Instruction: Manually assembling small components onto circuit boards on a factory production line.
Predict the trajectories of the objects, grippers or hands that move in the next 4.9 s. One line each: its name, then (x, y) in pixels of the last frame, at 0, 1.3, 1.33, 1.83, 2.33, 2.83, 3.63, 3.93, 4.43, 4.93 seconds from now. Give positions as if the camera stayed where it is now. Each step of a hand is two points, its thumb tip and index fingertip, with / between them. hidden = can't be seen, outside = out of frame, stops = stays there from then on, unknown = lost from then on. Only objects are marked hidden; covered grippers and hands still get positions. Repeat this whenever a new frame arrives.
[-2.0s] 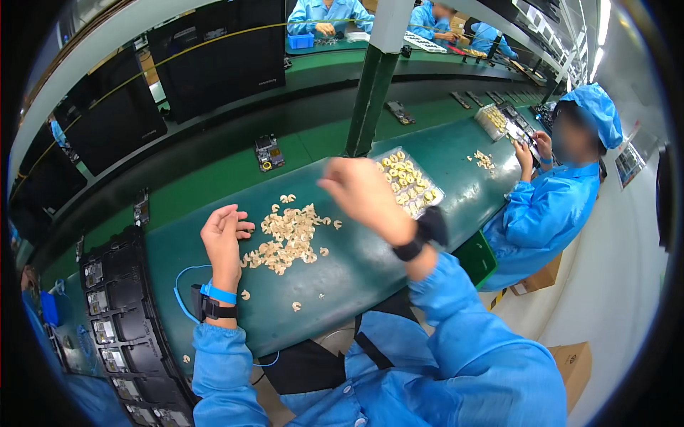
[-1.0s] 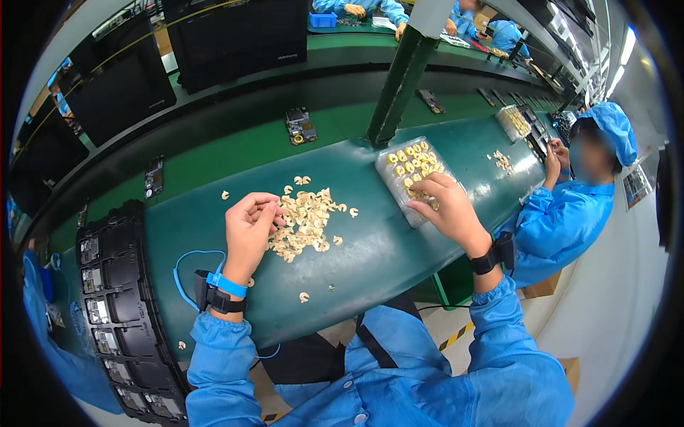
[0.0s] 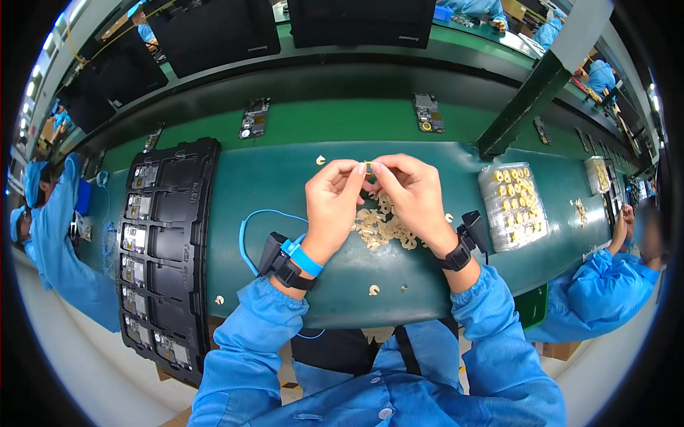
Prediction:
black circuit board: (172, 350) (172, 350) (172, 350) (172, 350) (172, 350) (172, 350) (179, 352) (170, 355) (248, 248) (409, 129)
small yellow ring component: (368, 167) (348, 159) (348, 161) (371, 172) (367, 172) (397, 152) (383, 164) (382, 168) (389, 154) (401, 146)
left hand: (361, 167)/(366, 167) (347, 163)/(355, 162) (346, 162)/(353, 161) (362, 172)/(367, 178) (361, 175)/(366, 175) (292, 235)/(295, 216) (177, 359)/(173, 335) (175, 355)/(165, 342) (230, 244)/(218, 237) (379, 144)/(383, 136)
right hand: (376, 168)/(371, 165) (383, 183)/(389, 181) (386, 187)/(393, 186) (382, 179)/(384, 171) (373, 177)/(374, 172) (400, 153)/(400, 158) (387, 162)/(388, 167) (386, 164)/(387, 170) (396, 157)/(392, 157) (405, 151)/(399, 150)

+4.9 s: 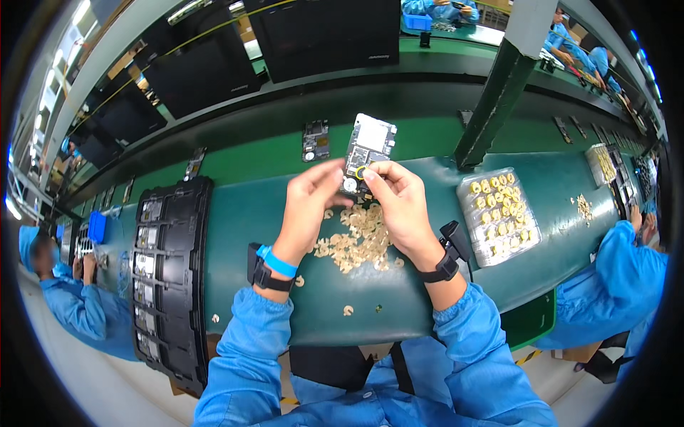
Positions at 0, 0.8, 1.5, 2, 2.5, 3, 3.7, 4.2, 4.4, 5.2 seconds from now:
black circuit board: (368, 155) (367, 169) (366, 168) (365, 167) (363, 168) (362, 171) (361, 169) (361, 170) (361, 170) (358, 163)
small yellow ring component: (362, 172) (351, 189) (352, 192) (352, 189) (348, 188) (347, 192) (345, 188) stops
left hand: (341, 172)/(349, 163) (340, 183)/(352, 177) (340, 184)/(355, 179) (350, 190)/(358, 177) (345, 187)/(353, 176) (343, 185)/(351, 180) (341, 187)/(349, 176) stops
right hand: (366, 177)/(361, 176) (360, 191)/(362, 187) (361, 192)/(364, 188) (362, 191)/(366, 187) (357, 192)/(361, 188) (357, 194)/(361, 192) (356, 192)/(356, 184) (356, 195)/(355, 185) (357, 195)/(356, 185) (358, 195)/(351, 183)

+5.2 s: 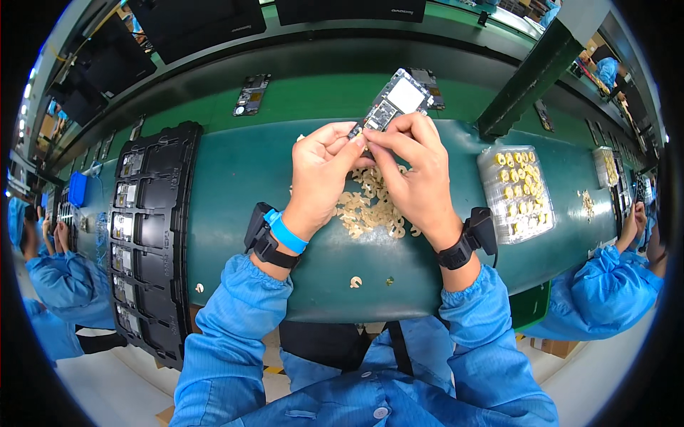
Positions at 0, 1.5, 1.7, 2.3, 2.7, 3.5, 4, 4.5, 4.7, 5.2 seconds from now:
black circuit board: (392, 108) (501, 85) (501, 85) (501, 85) (501, 85) (501, 85) (501, 85) (501, 85) (501, 85) hidden
small yellow ring component: hidden hidden hidden (501, 160) (376, 144) (368, 144) (351, 129) (373, 139) (362, 142) (378, 137)
left hand: (361, 136)/(369, 125) (338, 134)/(340, 124) (346, 138)/(348, 130) (368, 151)/(373, 149) (371, 145)/(380, 143) (361, 143)/(365, 136) (346, 130)/(353, 128) (362, 140)/(369, 147) (358, 143)/(364, 148) (366, 140)/(369, 137)
right hand: (379, 150)/(373, 134) (527, 173)/(528, 167) (524, 180)/(524, 166) (509, 165)/(509, 158) (384, 144)/(379, 138) (376, 152)/(377, 150) (381, 164)/(388, 165) (390, 149)/(389, 141) (383, 151)/(379, 142) (384, 138)/(383, 141)

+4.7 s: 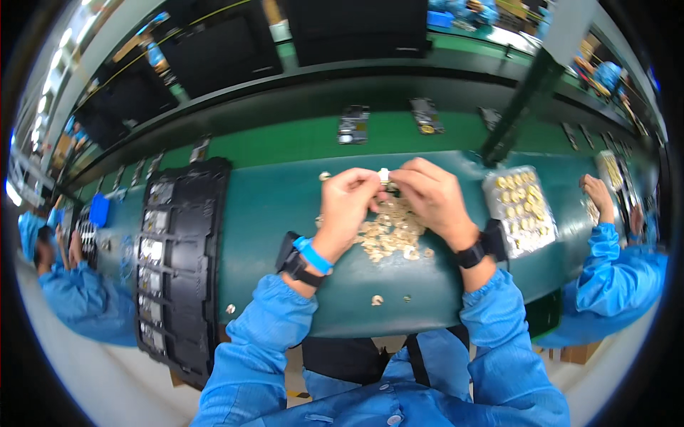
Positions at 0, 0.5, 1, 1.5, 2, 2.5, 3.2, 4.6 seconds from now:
black circuit board: (200, 151) (200, 151) (200, 151) (221, 140) (224, 137) (385, 143) (399, 143) (318, 137)
small yellow ring component: (384, 176) (398, 171) (416, 157) (398, 166) (396, 166) (431, 123) (441, 135) (438, 154)
left hand: (380, 177)/(386, 181) (387, 174)/(389, 171) (316, 137)/(319, 135) (216, 145)/(204, 147) (217, 136)/(213, 137) (369, 148)/(369, 144) (372, 159)/(381, 155) (294, 142)/(290, 139)
right hand: (402, 184)/(399, 176) (403, 172)/(402, 175) (416, 162)/(417, 161) (399, 175)/(402, 167) (393, 177)/(398, 166) (402, 166)/(432, 128) (433, 149)/(443, 138) (425, 178)/(442, 154)

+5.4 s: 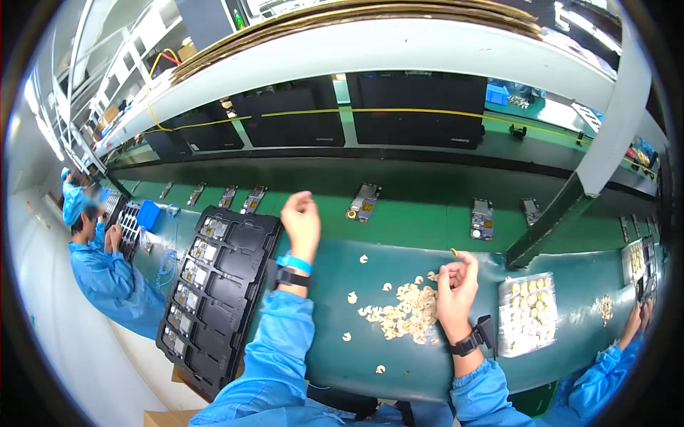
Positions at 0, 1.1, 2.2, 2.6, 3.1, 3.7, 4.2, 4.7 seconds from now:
black circuit board: (253, 200) (279, 166) (437, 264) (431, 281) (428, 292) stops
small yellow ring component: (454, 252) (466, 252) (470, 276) (414, 299) stops
left hand: (309, 201)/(308, 193) (273, 173)/(271, 171) (411, 260)/(422, 255) (420, 266)/(430, 255) (420, 267)/(429, 257) (421, 270)/(430, 259) (423, 270)/(431, 259) (418, 267)/(428, 256)
right hand: (444, 269)/(458, 253) (436, 273)/(451, 256) (470, 252)/(490, 237) (433, 271)/(434, 271) (432, 273)/(435, 271) (430, 274)/(434, 271) (430, 273)/(436, 272) (430, 275)/(431, 269)

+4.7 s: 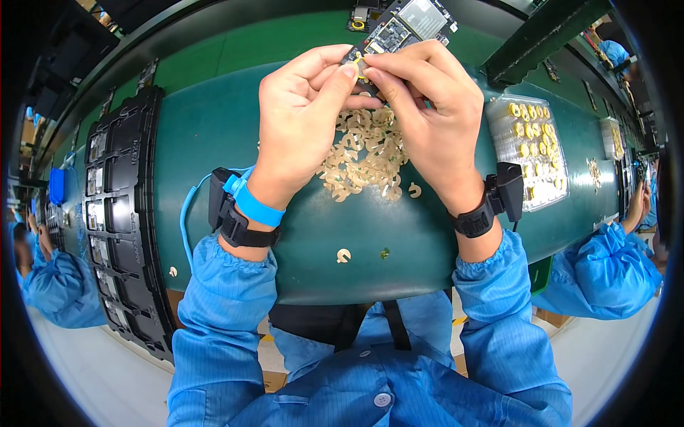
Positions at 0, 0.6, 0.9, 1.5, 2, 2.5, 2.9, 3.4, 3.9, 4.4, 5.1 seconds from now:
black circuit board: (400, 38) (401, 25) (398, 10) (296, 14) (266, 23) outside stops
small yellow ring component: (360, 69) (366, 59) (364, 41) (242, 65) (248, 38) outside stops
small yellow ring component: hidden hidden hidden hidden hidden hidden hidden (392, 85) (348, 73) (358, 73) (335, 69)
left hand: (352, 63)/(366, 47) (341, 62)/(352, 54) (344, 58)/(354, 48) (337, 59)/(340, 48) (295, 67)/(278, 56) (283, 68)/(277, 57) (321, 69)/(325, 64) (385, 92)/(386, 76) (342, 72)/(348, 66) (355, 79)/(361, 64) (324, 66)/(333, 64)
right hand: (377, 74)/(378, 61) (380, 83)/(371, 59) (374, 82)/(367, 59) (371, 59)/(391, 18) (306, 28)/(315, 14) (548, 114)/(547, 111) (540, 141)/(536, 133) (407, 89)/(399, 92) (361, 80)/(357, 77) (363, 88)/(370, 87) (365, 101)/(380, 105)

